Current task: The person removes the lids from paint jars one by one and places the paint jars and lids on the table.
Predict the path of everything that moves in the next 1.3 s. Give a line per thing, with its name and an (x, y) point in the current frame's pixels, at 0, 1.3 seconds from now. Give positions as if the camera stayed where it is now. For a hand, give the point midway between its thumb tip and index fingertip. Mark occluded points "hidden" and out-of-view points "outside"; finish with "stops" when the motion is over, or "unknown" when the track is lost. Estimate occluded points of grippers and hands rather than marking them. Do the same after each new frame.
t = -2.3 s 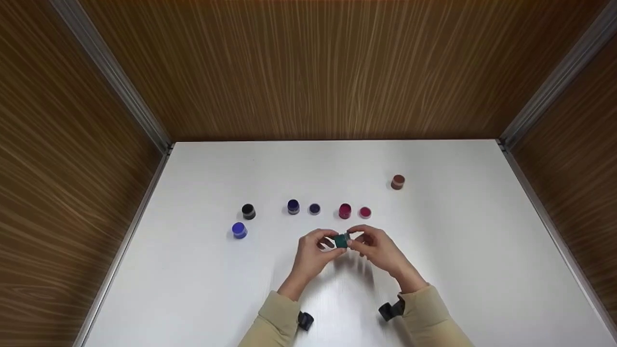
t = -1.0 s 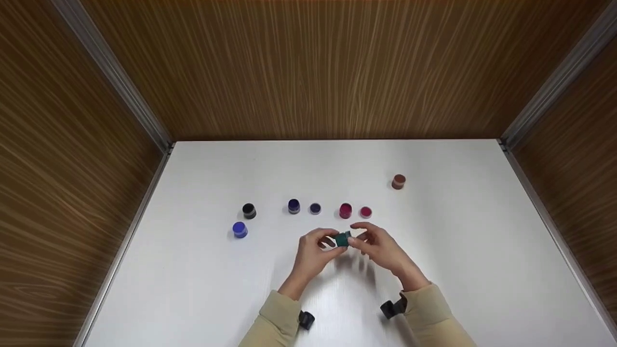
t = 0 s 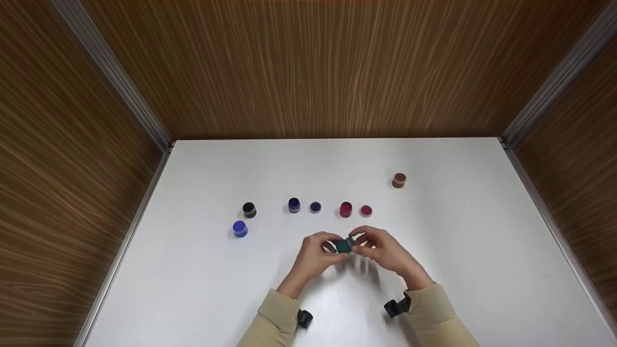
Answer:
green paint jar: (342, 246) (357, 232)
green jar lid: (352, 243) (386, 236)
left hand: (350, 246) (363, 234)
right hand: (357, 240) (390, 232)

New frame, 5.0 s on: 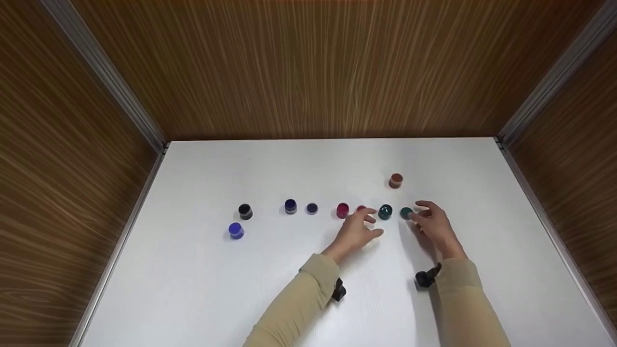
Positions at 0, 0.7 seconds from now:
left hand: (384, 219) (361, 224)
right hand: (417, 205) (413, 187)

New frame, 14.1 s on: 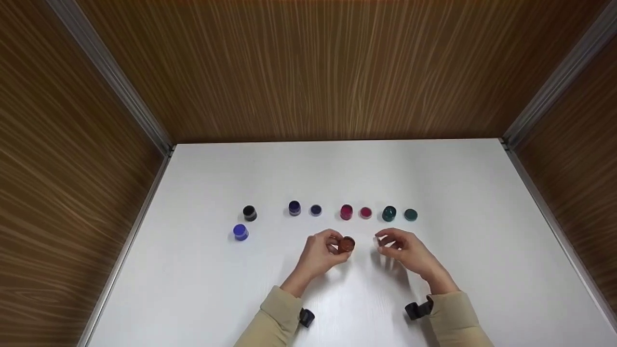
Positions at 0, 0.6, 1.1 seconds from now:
brown paint jar: (345, 245) (367, 237) (381, 234)
brown jar lid: (379, 241) (398, 239) (410, 236)
left hand: (353, 246) (373, 238) (387, 236)
right hand: (382, 241) (403, 237) (415, 231)

